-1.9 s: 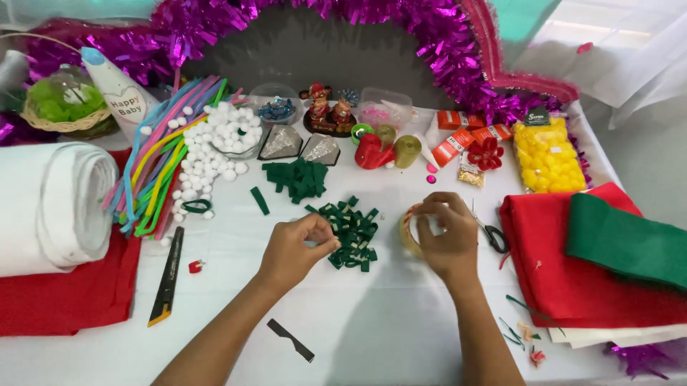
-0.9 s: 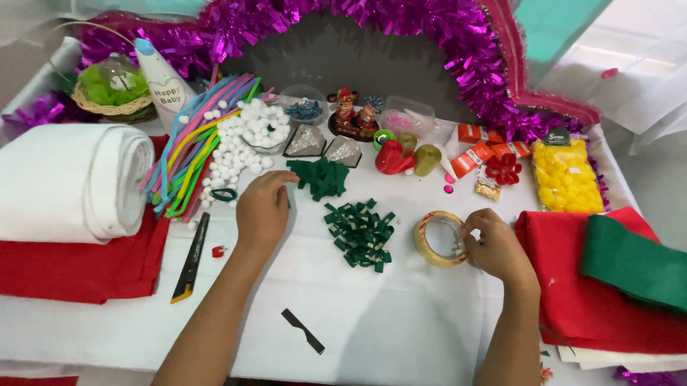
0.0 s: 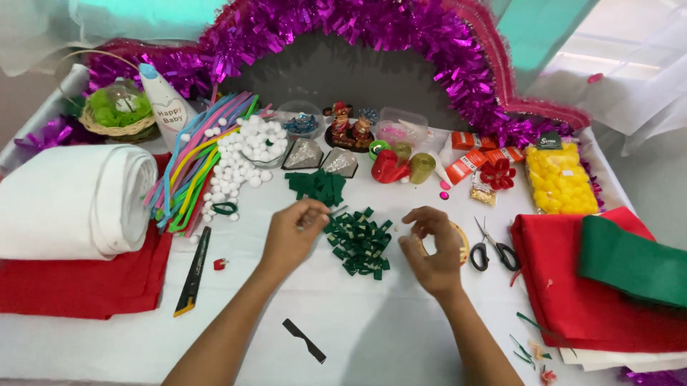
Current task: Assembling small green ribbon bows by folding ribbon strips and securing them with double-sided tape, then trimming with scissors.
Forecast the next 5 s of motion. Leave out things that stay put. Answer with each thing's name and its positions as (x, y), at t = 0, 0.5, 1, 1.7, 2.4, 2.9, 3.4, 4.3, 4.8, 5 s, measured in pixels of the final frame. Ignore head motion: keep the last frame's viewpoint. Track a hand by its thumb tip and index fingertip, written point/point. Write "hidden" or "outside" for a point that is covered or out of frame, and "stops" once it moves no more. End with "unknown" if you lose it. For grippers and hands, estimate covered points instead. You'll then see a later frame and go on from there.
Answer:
green ribbon strip: (327, 211) (367, 253) (375, 256) (372, 257) (371, 256) (369, 252) (367, 247) (369, 253) stops
left hand: (326, 221)/(329, 214) (365, 256)/(368, 249) (365, 260)/(376, 253) (368, 259)/(368, 252) (369, 260)/(366, 253) (370, 259)/(365, 248) (366, 252)/(359, 244) (370, 256)/(364, 248) stops
right hand: (403, 234)/(412, 217) (385, 250)/(410, 217) (385, 252)/(410, 219) (378, 258)/(397, 225) (376, 262)/(394, 228) (379, 257)/(394, 228) (390, 265)/(377, 243) (404, 240)/(420, 230) (374, 260)/(396, 229) (378, 258)/(398, 228)

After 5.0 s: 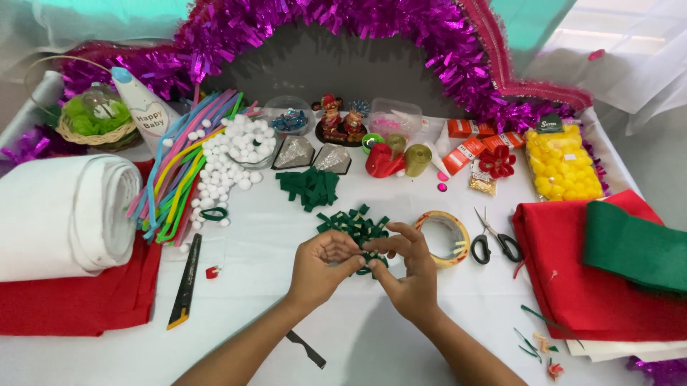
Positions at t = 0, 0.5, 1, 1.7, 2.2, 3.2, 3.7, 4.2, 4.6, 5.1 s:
green ribbon strip: (365, 254) (367, 255) (365, 254) (366, 257) (363, 252) (361, 249) (357, 244) (355, 244) (357, 244) (364, 252)
left hand: (366, 260)/(358, 250) (366, 260)/(357, 249) (364, 259)/(354, 251) (365, 259)/(359, 248) (361, 252)/(355, 245) (359, 253)/(358, 244) (357, 250)/(352, 240) (355, 248)/(350, 239) (355, 248)/(350, 238) (363, 256)/(356, 245)
right hand: (369, 259)/(389, 227) (375, 254)/(395, 225) (370, 257)/(390, 227) (369, 258)/(385, 229) (367, 262)/(387, 230) (384, 265)/(373, 242) (380, 279)/(362, 241) (384, 282)/(361, 242) (379, 272)/(361, 238) (371, 262)/(365, 247)

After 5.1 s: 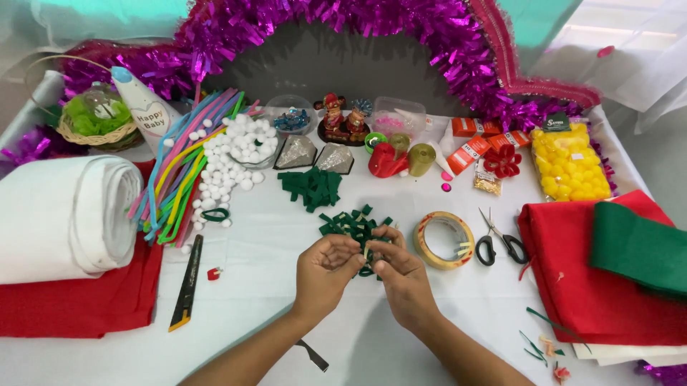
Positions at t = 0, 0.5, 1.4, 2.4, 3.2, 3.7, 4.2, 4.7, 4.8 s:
green ribbon strip: (366, 253) (372, 260) (373, 259) (371, 259) (369, 267) stops
left hand: (365, 257)/(358, 246) (372, 263)/(365, 254) (375, 269)/(368, 254) (367, 262)/(361, 252) (370, 264)/(366, 258) (369, 265)/(367, 260) (369, 265)/(368, 265) stops
right hand: (373, 263)/(367, 248) (373, 264)/(376, 256) (374, 263)/(380, 253) (381, 259)/(377, 253) (375, 262)/(375, 262) (374, 260)/(374, 262) (373, 261)/(372, 259) (372, 264)/(372, 264) (372, 265)/(373, 266)

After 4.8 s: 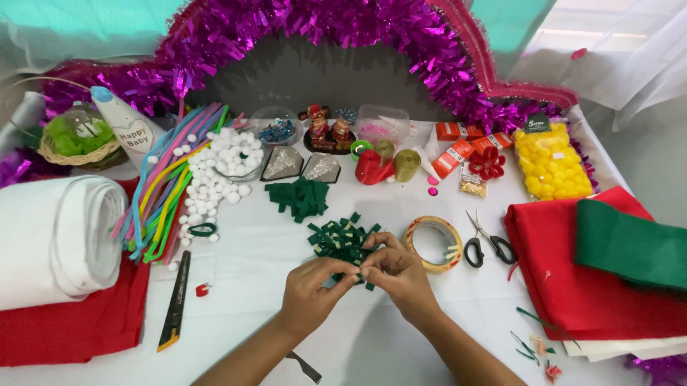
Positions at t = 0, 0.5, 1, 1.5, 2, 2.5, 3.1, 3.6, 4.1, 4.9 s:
green ribbon strip: (360, 274) (360, 277) (366, 291) (359, 275) (358, 272) (364, 292) stops
left hand: (357, 273)/(353, 272) (359, 279)/(354, 274) (364, 293)/(364, 290) (356, 277)/(351, 272) (358, 273)/(350, 269) (296, 230)/(300, 218) (269, 222)/(280, 212) (270, 225)/(279, 215) (279, 220)/(276, 195) (270, 214)/(270, 213)
right hand: (360, 270)/(361, 271) (360, 278)/(362, 276) (362, 294)/(363, 280) (362, 277)/(357, 268) (359, 268)/(360, 267) (386, 244)/(375, 239) (452, 229)/(437, 229) (448, 248)/(444, 248) (439, 223)/(433, 218) (415, 232)/(408, 231)

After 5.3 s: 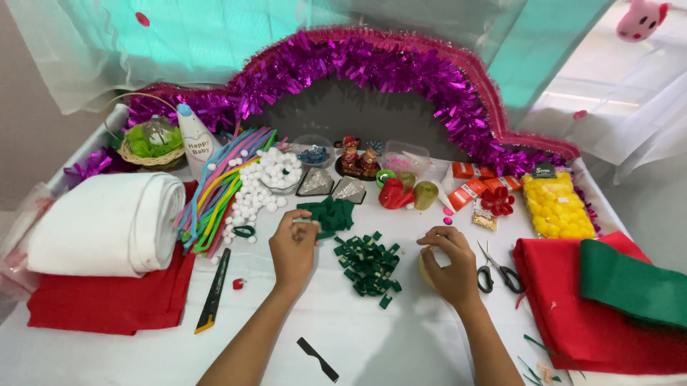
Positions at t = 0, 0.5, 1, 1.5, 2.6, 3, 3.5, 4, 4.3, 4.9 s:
green ribbon strip: hidden (308, 224) (306, 215) (345, 243) (375, 261) (376, 271) (377, 271) (368, 261) (366, 261) (374, 268)
left hand: (314, 224)/(313, 217) (312, 229)/(315, 217) (310, 233)/(306, 206) (339, 247)/(353, 233) (371, 268)/(366, 253) (377, 277)/(374, 260) (378, 277)/(371, 257) (366, 266)/(361, 249) (366, 263)/(358, 251) (371, 271)/(365, 258)
right hand: (426, 248)/(417, 242) (403, 246)/(393, 241) (392, 257)/(385, 256) (391, 262)/(382, 258) (385, 265)/(384, 248) (382, 273)/(390, 242) (384, 273)/(391, 243) (390, 281)/(374, 253) (386, 287)/(371, 258) (381, 277)/(378, 262)

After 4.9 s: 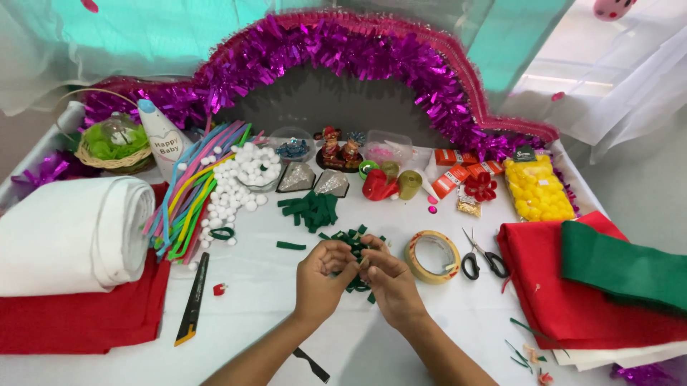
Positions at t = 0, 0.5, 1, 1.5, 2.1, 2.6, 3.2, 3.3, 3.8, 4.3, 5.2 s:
left hand: (356, 263)/(350, 251) (361, 266)/(354, 255) (364, 267)/(355, 256) (363, 267)/(356, 257) (363, 268)/(357, 253) (359, 264)/(355, 249) (364, 271)/(356, 250) (367, 272)/(357, 250) (362, 265)/(355, 249) (362, 266)/(354, 252) (360, 267)/(360, 266)
right hand: (367, 270)/(363, 254) (365, 266)/(365, 258) (363, 267)/(366, 258) (364, 267)/(365, 258) (365, 265)/(366, 255) (369, 262)/(365, 255) (366, 260)/(366, 255) (366, 261)/(367, 255) (367, 261)/(364, 252) (367, 261)/(367, 260) (366, 265)/(369, 271)

